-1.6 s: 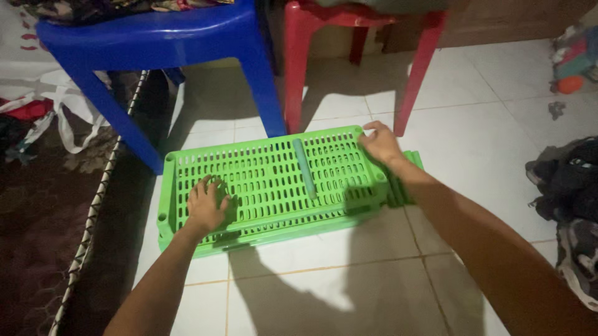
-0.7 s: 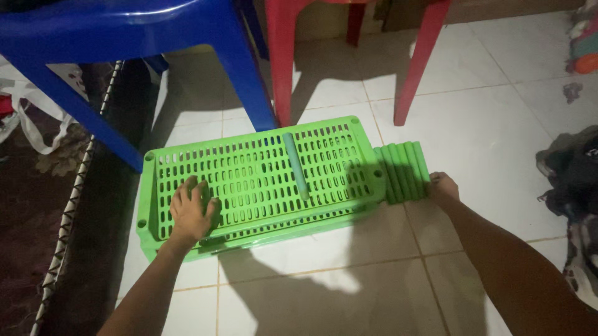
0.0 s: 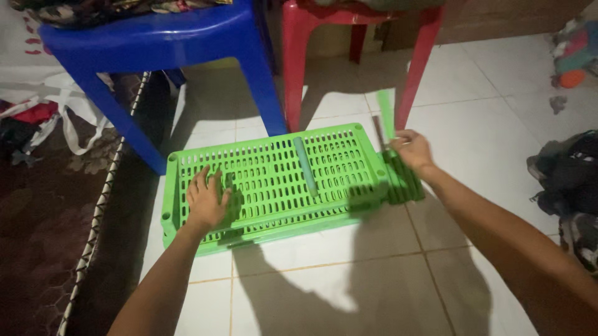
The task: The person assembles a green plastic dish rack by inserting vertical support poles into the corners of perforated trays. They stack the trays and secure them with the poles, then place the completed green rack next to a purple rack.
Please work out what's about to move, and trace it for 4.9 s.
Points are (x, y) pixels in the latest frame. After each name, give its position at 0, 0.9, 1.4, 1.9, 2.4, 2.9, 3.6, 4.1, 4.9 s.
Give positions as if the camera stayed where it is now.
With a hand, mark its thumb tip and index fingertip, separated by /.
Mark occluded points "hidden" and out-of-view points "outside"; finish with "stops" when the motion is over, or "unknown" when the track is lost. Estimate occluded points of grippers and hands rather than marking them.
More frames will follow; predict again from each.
green plastic pole: (387, 117) (325, 163) (319, 163) stops
green plastic pole: (414, 177) (414, 177) (414, 177) (414, 177) (417, 173) (386, 115) (333, 161) (325, 165) (325, 165)
left hand: (229, 192)/(218, 172) (238, 193)/(228, 171) (249, 190)/(242, 170) (253, 189)/(247, 169) (252, 189)/(245, 168) (249, 188)/(243, 167) (248, 189)/(242, 167) (259, 186)/(253, 165) (261, 189)/(256, 169)
right hand: (393, 141)/(396, 135) (334, 168)/(339, 154) (410, 159)/(413, 159) (419, 186)/(422, 180) (419, 186)/(422, 186) (393, 141)/(396, 134) (342, 181)/(345, 173) (400, 142)/(403, 137) (409, 182)/(417, 174)

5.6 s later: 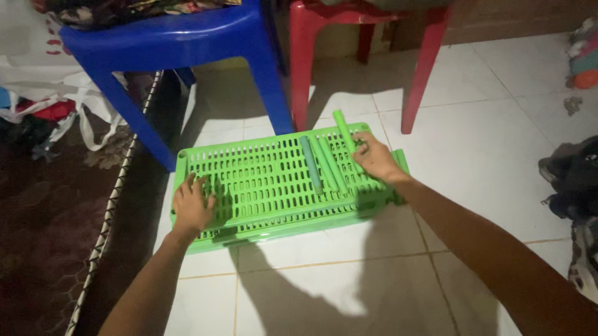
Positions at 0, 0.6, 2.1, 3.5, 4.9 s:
green perforated tray: (280, 177) (282, 179) (273, 130) hidden hidden
teal plastic pole: (311, 165) (314, 168) (312, 121) hidden hidden
green plastic pole: (323, 164) (326, 168) (329, 112) hidden hidden
green plastic pole: (334, 165) (338, 168) (347, 119) hidden hidden
green plastic pole: (348, 138) (343, 168) (357, 87) hidden hidden
left hand: (213, 198)/(204, 178) (196, 202)/(172, 187) (122, 187)/(105, 166) unknown
right hand: (354, 158)/(354, 139) (367, 153)/(377, 138) (396, 90)/(395, 76) unknown

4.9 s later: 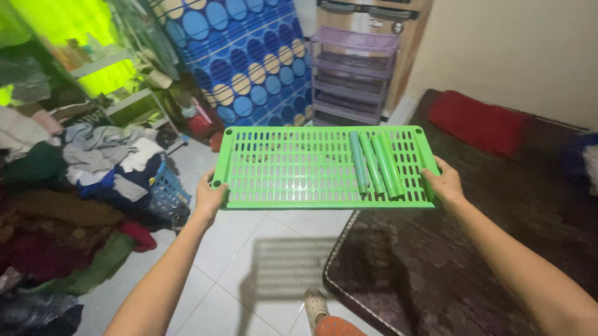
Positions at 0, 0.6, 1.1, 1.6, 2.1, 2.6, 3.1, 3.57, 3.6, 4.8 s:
green perforated tray: (325, 166) (281, 124) (292, 106) (302, 101) (313, 103) (321, 128) (321, 160) (319, 196) stops
teal plastic pole: (358, 162) (307, 120) (317, 104) (324, 102) (332, 104) (335, 130) (333, 162) (330, 197) (331, 199) (326, 196)
green plastic pole: (372, 162) (319, 114) (321, 97) (327, 95) (334, 98) (338, 126) (336, 159) (333, 197) stops
green plastic pole: (384, 166) (328, 115) (329, 99) (334, 98) (340, 100) (343, 129) (341, 162) (338, 200) (339, 202) (335, 198)
green plastic pole: (393, 164) (337, 118) (341, 105) (346, 104) (352, 107) (351, 134) (347, 167) (344, 204) (344, 206) (349, 213)
left hand: (226, 186)/(218, 171) (199, 146)/(191, 134) (223, 119)/(218, 110) (241, 106)/(238, 97) (259, 109)/(257, 100) (273, 130)/(272, 122) (279, 156)/(281, 148) (279, 189)/(281, 182) (279, 191)/(281, 184) (298, 188)/(305, 179)
right hand: (423, 171)/(428, 157) (361, 123)/(364, 114) (362, 111)/(368, 104) (367, 114)/(375, 107) (370, 116)/(380, 110) (368, 145)/(379, 142) (362, 178)/(372, 176) (357, 215)/(364, 212) (357, 216)/(363, 214) (348, 201)/(353, 197)

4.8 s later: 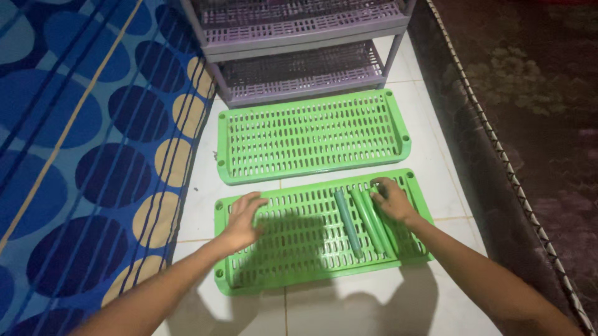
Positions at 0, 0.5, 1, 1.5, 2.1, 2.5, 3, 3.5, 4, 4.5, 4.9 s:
green plastic pole: (390, 218) (400, 157) (405, 112) (394, 111) (390, 113) (396, 111) (393, 114) (395, 109) (391, 113) (394, 107) (392, 114)
left hand: (262, 230)/(266, 202) (318, 182)/(314, 161) (326, 165)/(311, 140) (331, 168)/(310, 135) stops
right hand: (372, 194)/(375, 181) (409, 130)/(401, 126) (429, 76)/(424, 101) (398, 88)/(403, 112) (393, 88)/(395, 111) (413, 78)/(405, 114) (419, 84)/(396, 110) (407, 78)/(403, 113) (419, 97)/(393, 109) (397, 83)/(399, 110) (414, 93)/(392, 110)

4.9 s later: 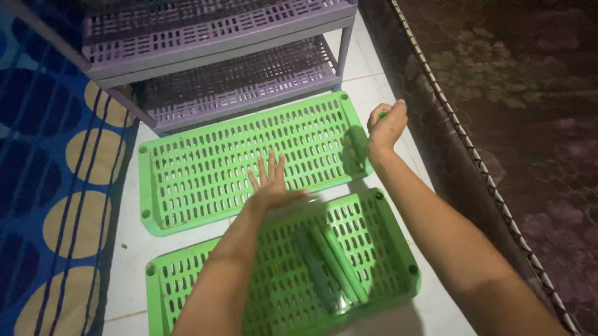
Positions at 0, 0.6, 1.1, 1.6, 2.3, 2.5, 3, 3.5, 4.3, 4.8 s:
green plastic pole: (346, 263) (346, 263) (354, 269) (354, 217) (94, 217) (94, 219) (81, 227) (75, 229) (91, 223) (102, 209)
green plastic pole: (376, 133) (374, 151) stops
left hand: (309, 196)/(280, 155) (251, 211)/(243, 188) (179, 235)/(174, 219) (165, 237)/(152, 216) (178, 223)/(154, 207) (183, 218)/(165, 203) (183, 215)/(174, 204) (179, 219)/(164, 206) (189, 210)/(170, 208) (182, 220)/(168, 208)
right hand: (402, 99)/(377, 123) (379, 187)/(380, 180) (334, 248)/(332, 234) (336, 195)/(334, 177) (72, 164)/(101, 191) (76, 167)/(97, 191) (51, 187)/(83, 206) (53, 192)/(86, 212) (78, 176)/(95, 202) (175, 170)/(198, 176)

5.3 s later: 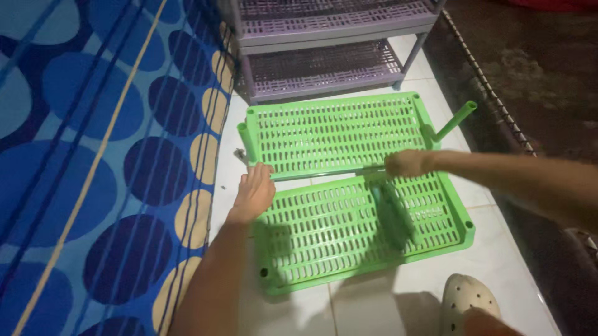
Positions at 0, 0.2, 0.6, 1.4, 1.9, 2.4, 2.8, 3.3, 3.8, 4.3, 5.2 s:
green plastic pole: (402, 214) (402, 214) (406, 216) (435, 60) (422, 70) (418, 72) (417, 69) (413, 77) stops
left hand: (270, 182)/(271, 171) (284, 180)/(288, 168) (303, 169)/(308, 160) (360, 149)/(358, 119) (367, 155)/(358, 118) stops
right hand: (392, 174)/(395, 174) (392, 200)/(382, 182) (389, 199)/(384, 181) (453, 28)/(444, 54) (429, 46)/(427, 69) (427, 52)/(413, 72) (418, 44)/(411, 71) (428, 49)/(415, 72) (417, 46)/(410, 73) (428, 55)/(411, 78) (417, 54)/(413, 74)

